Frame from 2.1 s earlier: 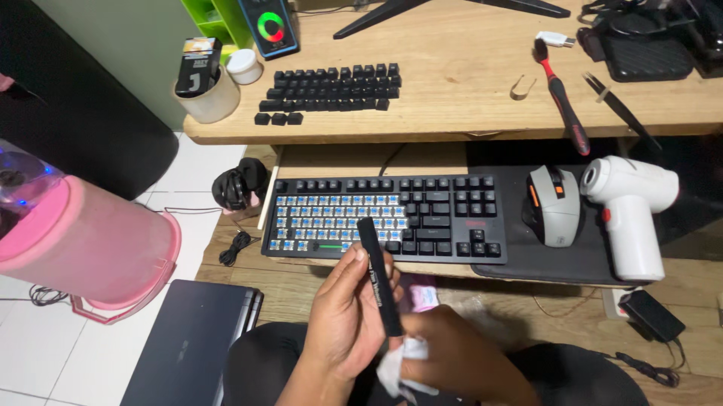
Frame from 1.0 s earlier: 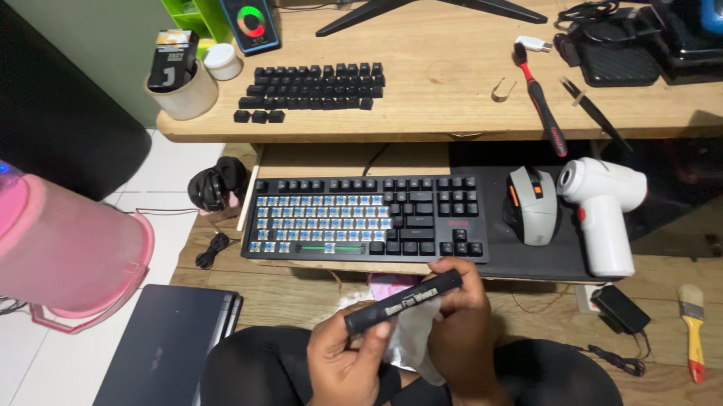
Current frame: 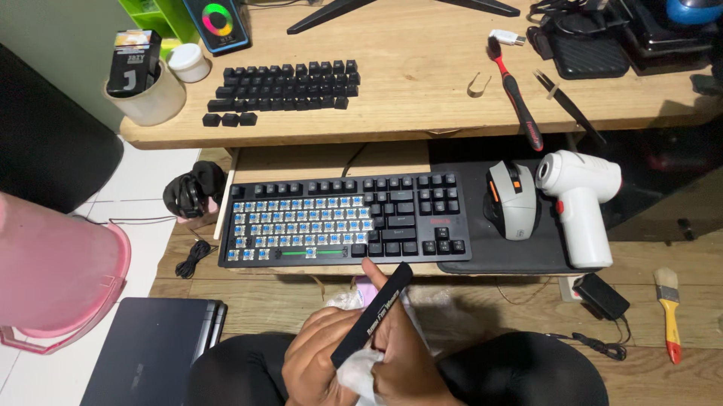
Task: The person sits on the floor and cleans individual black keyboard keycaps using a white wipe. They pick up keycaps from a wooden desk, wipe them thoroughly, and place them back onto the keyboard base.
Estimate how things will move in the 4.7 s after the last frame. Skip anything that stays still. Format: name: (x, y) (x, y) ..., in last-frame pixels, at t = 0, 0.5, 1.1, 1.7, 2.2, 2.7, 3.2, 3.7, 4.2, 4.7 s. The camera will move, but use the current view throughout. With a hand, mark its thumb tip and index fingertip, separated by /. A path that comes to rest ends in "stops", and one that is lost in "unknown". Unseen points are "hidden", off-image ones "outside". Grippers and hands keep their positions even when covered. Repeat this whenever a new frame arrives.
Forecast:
black spacebar keycap: (372, 315) (359, 296) (367, 306) (346, 304) (345, 320) (310, 308) (309, 244) (314, 243) stops
white wipe: (361, 372) (407, 321) (374, 345) (404, 329) (410, 337) (371, 331) (437, 294) (431, 296) (424, 295) (421, 300)
left hand: (370, 348)/(355, 327) (338, 317)/(347, 305) (298, 341)/(337, 323) (283, 340)/(315, 323) (282, 343)/(312, 334) (305, 327)/(303, 314) (300, 254)/(304, 243) (309, 256)/(309, 248) (307, 265)/(313, 241) (314, 266)/(316, 242)
right hand: (350, 363)/(367, 267) (413, 283)/(410, 244) (365, 324)/(392, 246) (409, 283)/(391, 290) (396, 299)/(389, 305) (362, 309)/(354, 312) (442, 269)/(426, 257) (437, 272)/(419, 258) (424, 272)/(410, 262) (424, 278)/(408, 267)

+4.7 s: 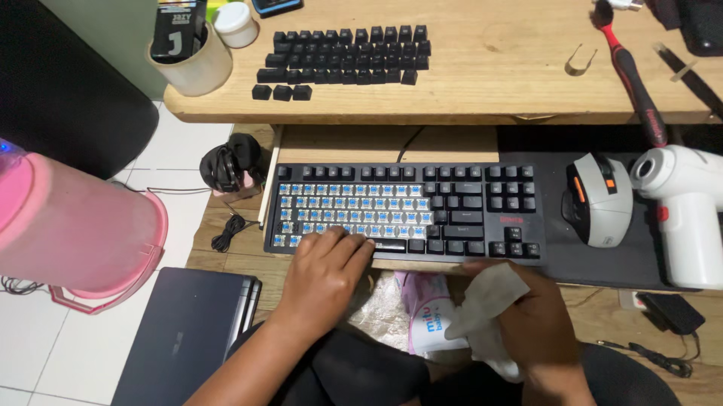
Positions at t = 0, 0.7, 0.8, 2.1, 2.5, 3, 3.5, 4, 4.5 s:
black spacebar keycap: (373, 244) (356, 245) (359, 245) (361, 240) (370, 241) (361, 243) (365, 239) (376, 240) (383, 240)
white wipe: (486, 314) (476, 313) (474, 312) (394, 309) (393, 296) (365, 296) (484, 296) (377, 299) (463, 231)
left hand: (365, 268)/(369, 241) (382, 267)/(384, 246) (385, 270)/(385, 247) (379, 257)/(367, 261) (382, 239)/(367, 239) (321, 263)/(300, 276) (396, 274)/(373, 241) (375, 259)/(377, 229) (382, 261)/(375, 232)
right hand: (490, 288)/(470, 274) (477, 290)/(457, 278) (475, 289)/(456, 278) (390, 329)/(406, 314) (389, 322)/(406, 310) (387, 327)/(391, 295) (511, 249)/(507, 246) (388, 268)/(394, 245) (440, 234)/(444, 235)

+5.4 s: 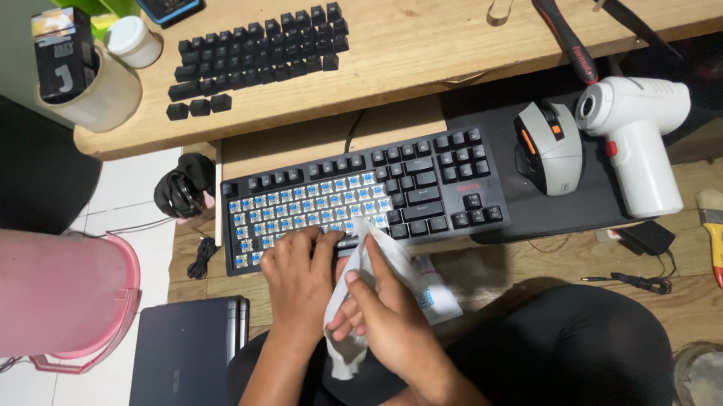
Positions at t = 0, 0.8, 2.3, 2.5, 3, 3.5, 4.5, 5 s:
black spacebar keycap: (343, 242) (315, 252) (315, 252) (315, 252) (315, 252) (315, 252) (315, 252) (289, 268)
white wipe: (352, 288) (343, 327) (392, 325) (397, 329) (401, 323) (402, 324) (285, 306) (236, 322)
left hand: (347, 260)/(335, 232) (333, 319)/(332, 288) (374, 316)/(368, 308) (377, 314)/(373, 305) (391, 325)/(389, 312) (380, 325)/(377, 312) (296, 290)/(287, 280) (283, 289)/(261, 274)
right hand: (352, 278)/(366, 240) (354, 350)/(355, 340) (408, 328)/(413, 317) (521, 227)/(538, 213) (664, 49)/outside (455, 302)/(441, 249) (331, 201)/(322, 190) (297, 269)/(292, 257)

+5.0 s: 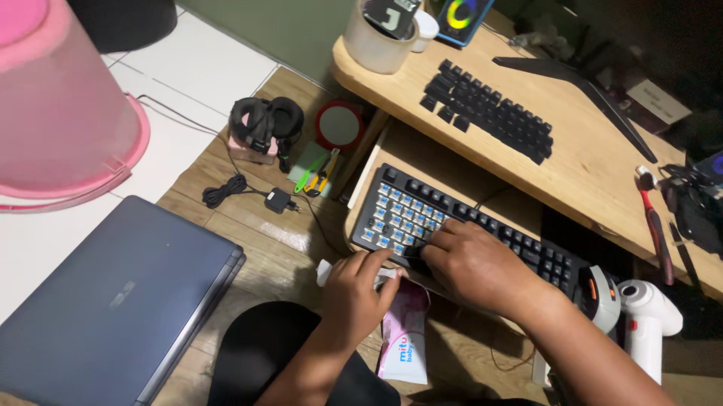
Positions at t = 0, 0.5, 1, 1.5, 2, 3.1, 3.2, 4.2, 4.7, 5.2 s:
black spacebar keycap: (418, 263) (417, 260) (438, 267) (445, 266) (459, 256) (463, 268) (471, 272) (514, 305) (494, 300) (508, 305)
white wipe: (328, 272) (320, 278) (321, 280) (326, 278) (322, 281) (508, 390) (517, 394) (538, 395) (516, 385) (524, 385)
metal keycap puller: hidden hidden (478, 261) (493, 260) (506, 258) (602, 195) (604, 195) (586, 203) stops
left hand: (397, 275)/(389, 250) (406, 276)/(389, 255) (413, 274)/(392, 257) (414, 273)/(393, 255) (412, 276)/(392, 255) (448, 271)/(465, 309) (457, 277)/(474, 312) (526, 329)/(524, 319) (504, 324)/(500, 311) (517, 327)/(517, 317)
right hand: (439, 270)/(431, 257) (435, 274)/(435, 255) (458, 270)/(461, 257) (494, 287)/(488, 281) (512, 286)/(512, 269) (611, 199)/(620, 205) (612, 200)/(622, 203) (556, 367)/(550, 353) (523, 342)/(519, 337) (532, 344)/(520, 335)

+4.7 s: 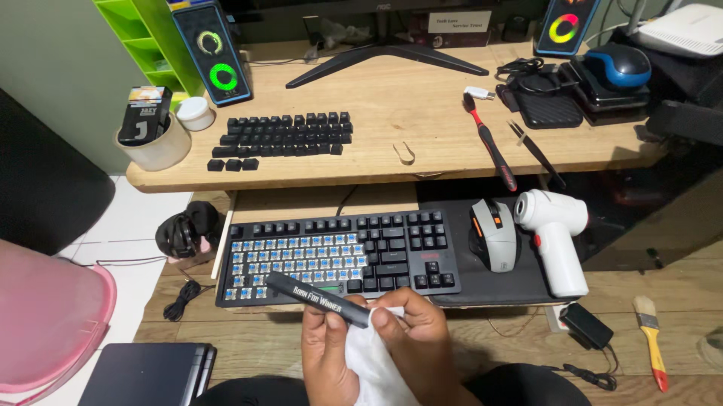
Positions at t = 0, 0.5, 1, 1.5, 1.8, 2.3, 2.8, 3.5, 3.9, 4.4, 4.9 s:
black spacebar keycap: (319, 299) (324, 299) (317, 291) (362, 311) (369, 313) (368, 309) (332, 290) (298, 309) (310, 308) (328, 298) (329, 274)
white wipe: (378, 363) (381, 360) (410, 352) (434, 326) (421, 350) (399, 348) (478, 316) (378, 359) (407, 373) (367, 361) (353, 351)
left hand: (335, 316)/(340, 303) (339, 313)/(347, 302) (321, 306)/(332, 293) (377, 333)/(371, 314) (351, 327)/(354, 308) (365, 342)/(366, 321) (327, 317)/(328, 294) (325, 326)/(328, 312) (302, 339)/(283, 309) (313, 321)/(318, 301) (306, 296)/(317, 274)
right hand: (373, 319)/(374, 315) (383, 316)/(379, 311) (420, 297)/(413, 279) (443, 262)/(440, 257) (426, 299)/(416, 285) (413, 292)/(407, 287) (520, 260)/(502, 254) (353, 333)/(355, 305) (373, 323)/(367, 299) (339, 339)/(346, 298) (341, 378)/(336, 335)

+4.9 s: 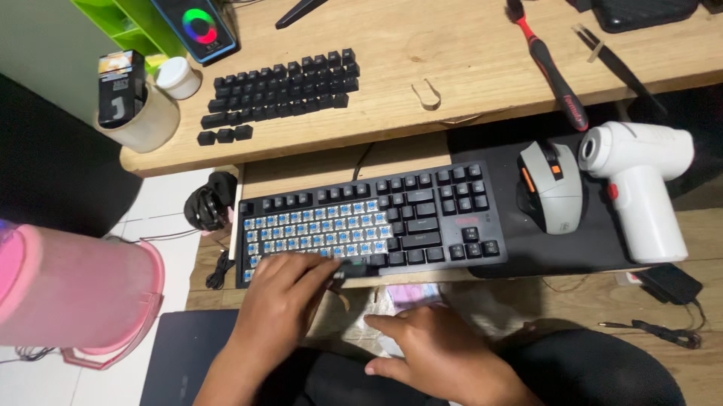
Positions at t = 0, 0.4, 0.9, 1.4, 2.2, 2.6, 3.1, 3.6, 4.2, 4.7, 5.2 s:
black spacebar keycap: (342, 270) (344, 261) (337, 262) (333, 263) (336, 266) (324, 271) stops
white wipe: (387, 342) (382, 345) (372, 322) (372, 315) (411, 390) (414, 391) (400, 389) (327, 330) (338, 273) (323, 288) (428, 355)
left hand: (325, 286)/(335, 261) (321, 278)/(334, 260) (323, 281)/(333, 265) (330, 286)/(330, 264) (334, 285)/(333, 262) (333, 282)/(317, 267) (328, 304)/(303, 284) (283, 302)/(279, 296) (338, 290)/(331, 264) (296, 292)/(287, 266) (404, 356)/(402, 338)
right hand: (374, 375)/(367, 322) (366, 381)/(363, 331) (359, 376)/(357, 327) (359, 369)/(359, 322) (354, 319)/(359, 252) (358, 316)/(360, 255) (363, 331)/(361, 266) (380, 330)/(379, 285) (459, 307)/(464, 276) (471, 298)/(472, 274) (417, 358)/(401, 322)

